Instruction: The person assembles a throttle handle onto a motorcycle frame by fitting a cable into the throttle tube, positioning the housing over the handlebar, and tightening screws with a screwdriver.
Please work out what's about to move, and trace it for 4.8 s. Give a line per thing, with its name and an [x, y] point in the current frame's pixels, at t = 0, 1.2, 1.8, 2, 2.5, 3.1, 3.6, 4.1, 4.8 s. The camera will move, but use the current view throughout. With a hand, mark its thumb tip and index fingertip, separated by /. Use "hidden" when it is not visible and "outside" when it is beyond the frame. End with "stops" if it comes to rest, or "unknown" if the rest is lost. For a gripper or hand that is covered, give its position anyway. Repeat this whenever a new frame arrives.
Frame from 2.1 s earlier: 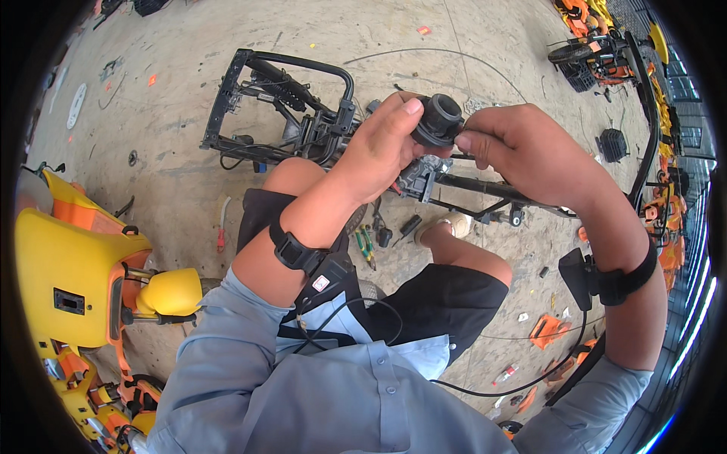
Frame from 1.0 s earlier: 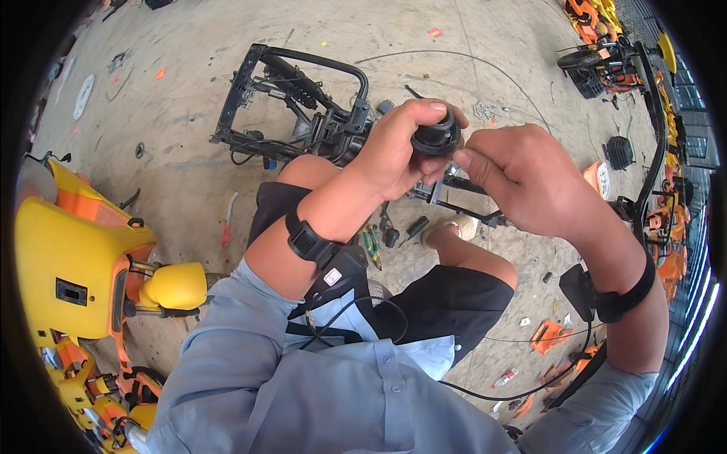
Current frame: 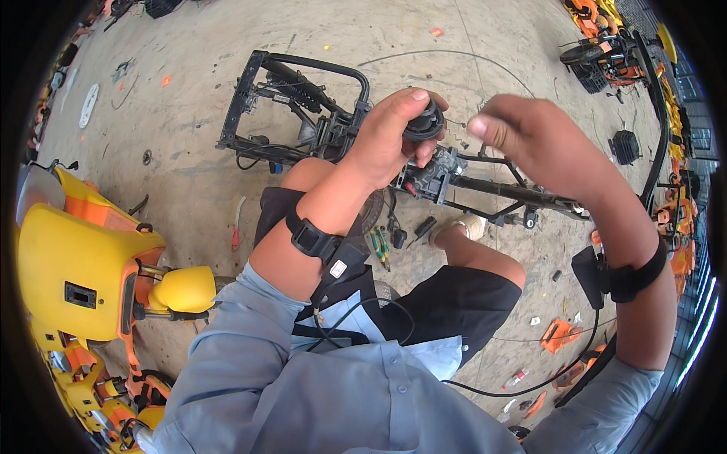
black throttle grip tube: [423, 120] [464, 122] [434, 106] [445, 98] [436, 115] hidden hidden hidden hidden
thin steel control cable: [458, 124] hidden [471, 123] [473, 124] hidden hidden [590, 335] stops
left hand: [416, 92]/[445, 110] [463, 143]/[456, 89] [400, 81]/[450, 107] [419, 85]/[444, 89] [438, 112]/[430, 118] [439, 157]/[426, 144] [443, 156]/[432, 138] [430, 156]/[422, 144] [434, 155]/[427, 142]
right hand: [472, 127]/[500, 144] [479, 95]/[498, 152] [495, 162]/[515, 148] [506, 146]/[507, 135] [516, 138]/[518, 130] [573, 66]/[569, 37] [554, 388]/[630, 341] [581, 368]/[602, 339] [600, 363]/[622, 366]

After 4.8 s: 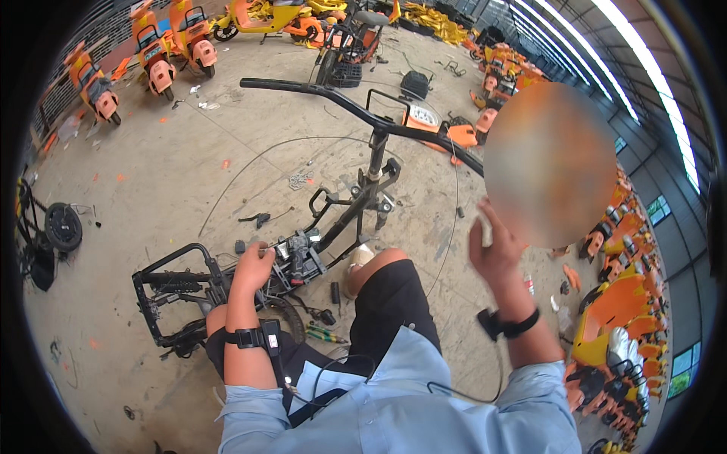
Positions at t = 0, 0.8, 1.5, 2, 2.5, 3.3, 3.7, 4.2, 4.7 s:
thin steel control cable: [457, 199] [423, 193] [422, 201] [437, 209] [423, 274] [441, 209] [461, 212] [453, 218] [450, 223]
right hand: [480, 219]/[492, 198] [389, 231]/[382, 223] [384, 244]/[375, 240] [398, 258]/[389, 257] [362, 276]/[350, 269] [367, 253]/[369, 261] [374, 251]/[380, 251] [377, 254]/[372, 260] [361, 266]/[357, 271]

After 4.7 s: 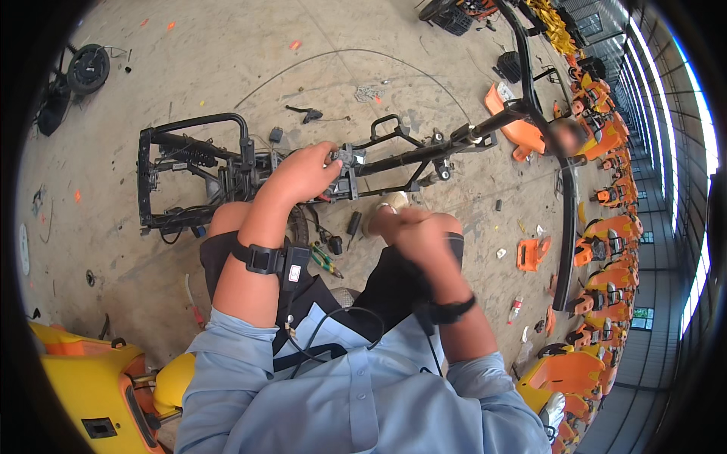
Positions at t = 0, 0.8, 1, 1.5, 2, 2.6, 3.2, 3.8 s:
thin steel control cable: [515, 221] [505, 224] [494, 178] [515, 205] [505, 212] stops
left hand: [337, 165]/[329, 153] [332, 168]/[326, 157] [334, 166]/[327, 156] [328, 167]/[322, 159] [318, 162]/[317, 153] [325, 169]/[322, 157] [191, 154]/[191, 143] [211, 143]/[204, 152]
right hand: [414, 220]/[408, 223] [422, 199]/[419, 201] [398, 208]/[392, 208] [551, 272]/[552, 232] [582, 260]/[572, 217] [535, 211]/[555, 170] [565, 190]/[575, 153] [578, 87]/[566, 54]

